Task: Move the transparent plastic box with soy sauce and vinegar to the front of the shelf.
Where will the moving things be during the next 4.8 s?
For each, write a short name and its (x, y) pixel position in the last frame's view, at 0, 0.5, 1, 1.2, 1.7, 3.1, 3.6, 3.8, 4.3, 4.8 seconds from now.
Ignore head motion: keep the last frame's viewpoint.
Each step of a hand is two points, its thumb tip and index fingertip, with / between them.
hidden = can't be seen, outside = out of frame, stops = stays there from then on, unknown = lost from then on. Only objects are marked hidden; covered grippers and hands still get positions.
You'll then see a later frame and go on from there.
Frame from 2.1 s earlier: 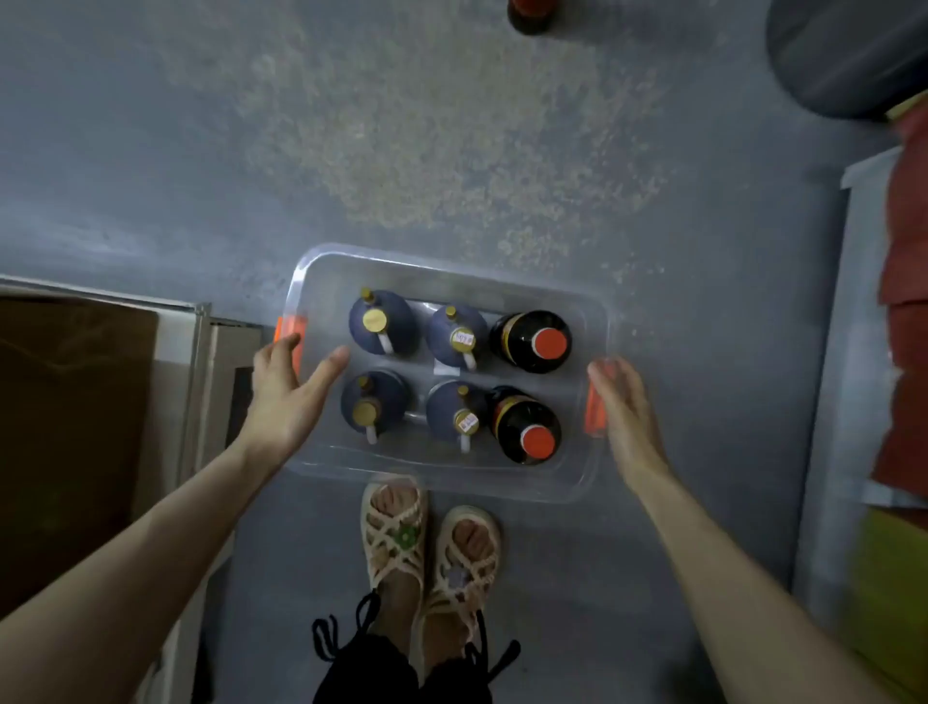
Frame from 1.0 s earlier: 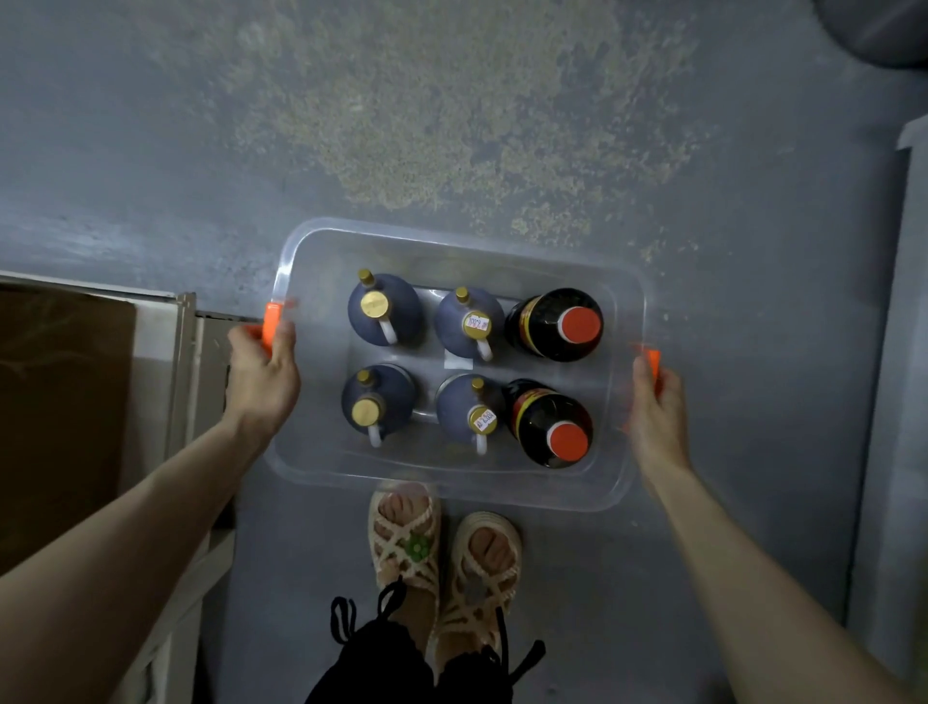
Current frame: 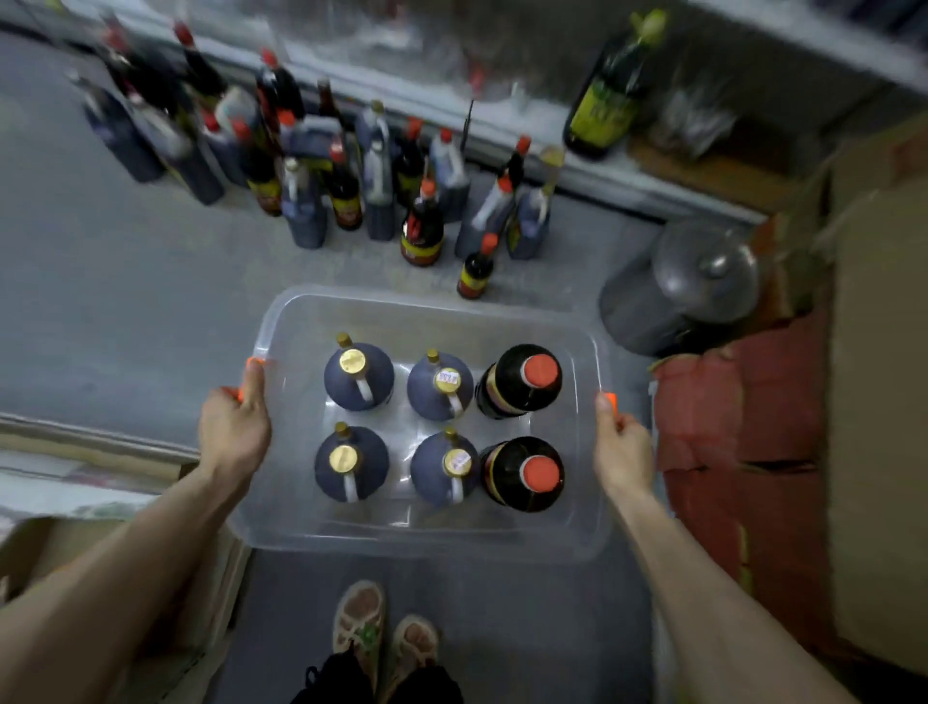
transparent plastic box with orange handles: (428, 424) outside outside outside outside outside outside outside outside outside
red-capped soy sauce bottle: (518, 382) outside outside outside outside outside outside outside outside outside
red-capped soy sauce bottle: (522, 473) outside outside outside outside outside outside outside outside outside
left hand: (253, 348)/(266, 411) outside outside outside outside outside outside outside outside outside
right hand: (605, 387)/(602, 429) outside outside outside outside outside outside outside outside outside

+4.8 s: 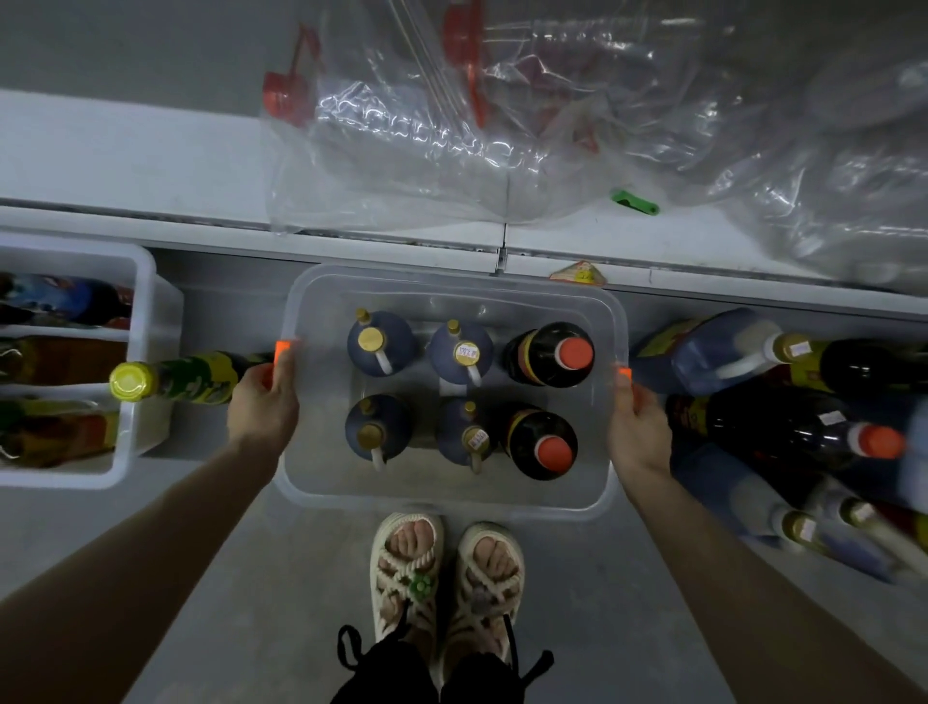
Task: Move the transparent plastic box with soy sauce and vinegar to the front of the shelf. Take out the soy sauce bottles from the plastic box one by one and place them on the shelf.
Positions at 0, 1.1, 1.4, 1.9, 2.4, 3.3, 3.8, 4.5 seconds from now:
left hand: (286, 333)/(297, 375) (447, 355)/(449, 356) (457, 349)/(455, 348) unknown
right hand: (631, 366)/(619, 377) (537, 331)/(562, 307) (559, 318)/(572, 304) unknown

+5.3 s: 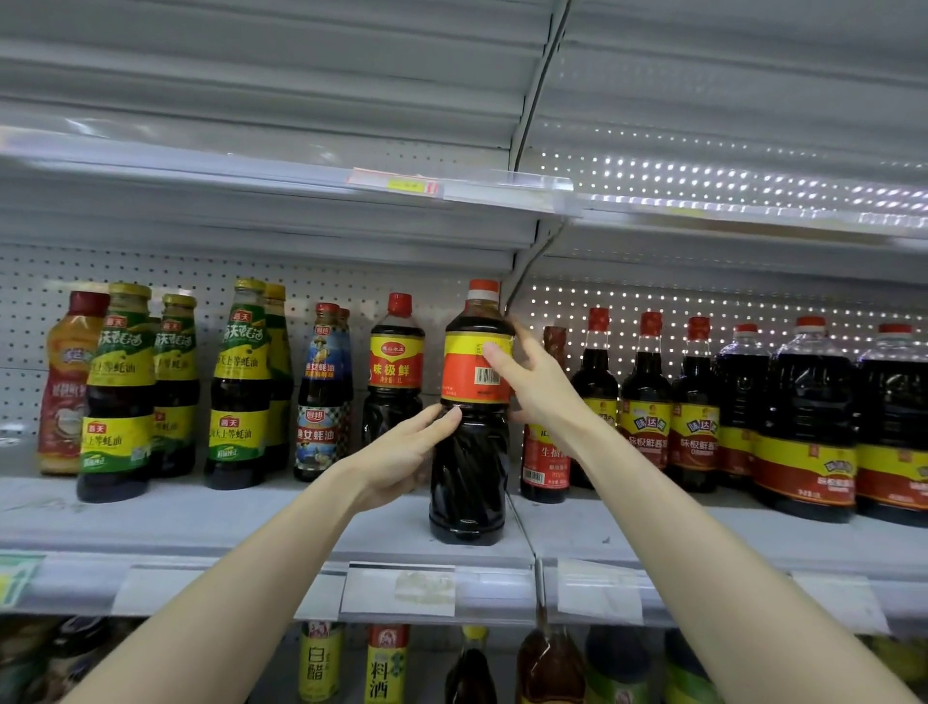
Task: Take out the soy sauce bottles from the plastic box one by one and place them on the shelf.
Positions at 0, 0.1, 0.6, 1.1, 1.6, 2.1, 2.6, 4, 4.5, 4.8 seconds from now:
left hand: (465, 411)/(477, 403) (466, 410)/(478, 401) (468, 430)/(465, 401) (463, 434)/(462, 408) (474, 445)/(467, 422) (463, 452)/(445, 421) (473, 456)/(453, 438) (466, 431)/(442, 403) stops
right hand: (483, 341)/(495, 309) (478, 351)/(492, 322) (494, 364)/(495, 357) (490, 399)/(499, 382) (495, 404)/(498, 401) (489, 407)/(496, 401) (503, 412)/(503, 404) (505, 409)/(513, 393) (504, 405)/(506, 393) (503, 404)/(505, 395)

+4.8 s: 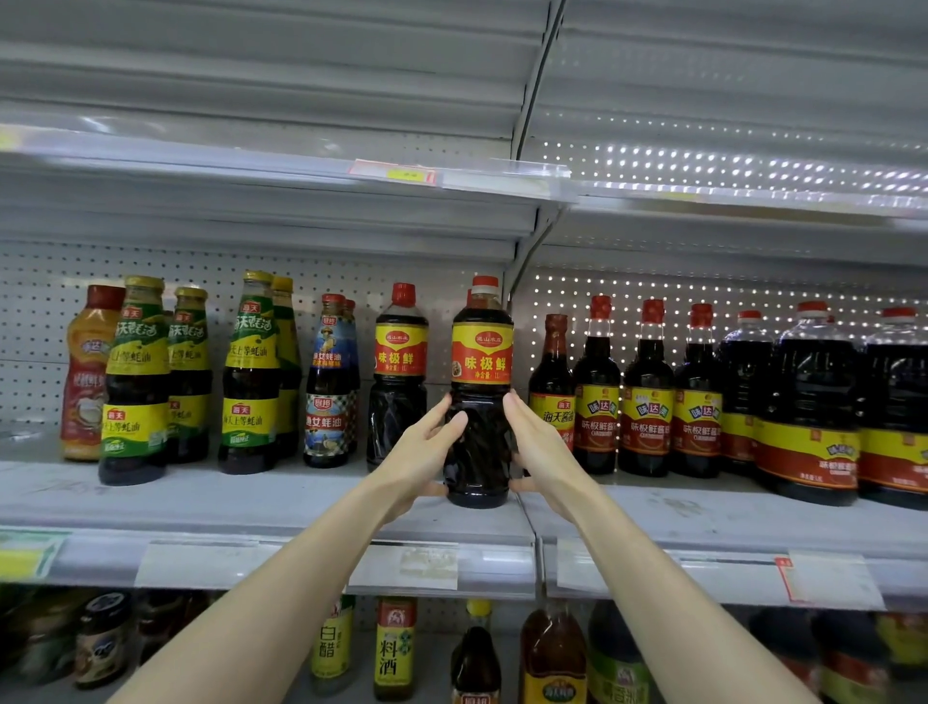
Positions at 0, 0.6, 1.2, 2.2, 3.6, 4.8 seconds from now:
left hand: (464, 409)/(443, 389) (464, 409)/(447, 387) (452, 400)/(443, 394) outside outside outside
right hand: (503, 388)/(506, 380) (506, 389)/(503, 380) (516, 407)/(530, 391) outside outside outside

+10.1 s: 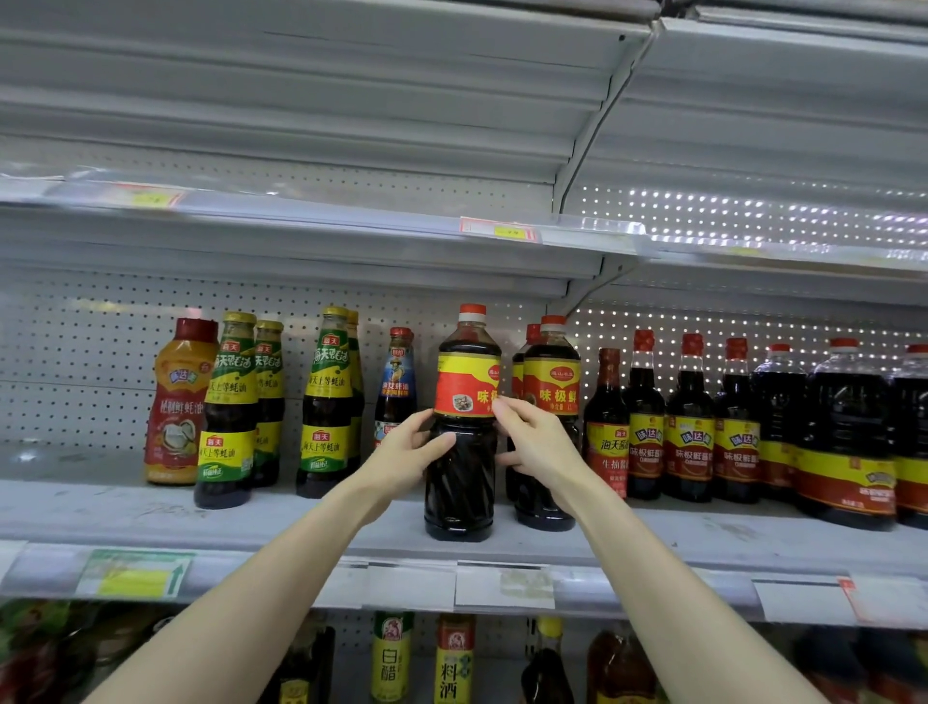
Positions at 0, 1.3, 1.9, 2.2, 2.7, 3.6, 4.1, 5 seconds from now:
left hand: (456, 430)/(449, 404) (453, 445)/(444, 410) (449, 422)/(437, 392) (452, 420)/(438, 394) (454, 416)/(442, 393) (454, 414)/(441, 392) (453, 414)/(441, 394) (537, 434)/(519, 421)
right hand: (497, 397)/(494, 390) (493, 404)/(494, 395) (489, 410)/(502, 391) (489, 408)/(502, 393) (491, 405)/(497, 391) (489, 406)/(496, 391) (491, 406)/(496, 391) (582, 428)/(581, 417)

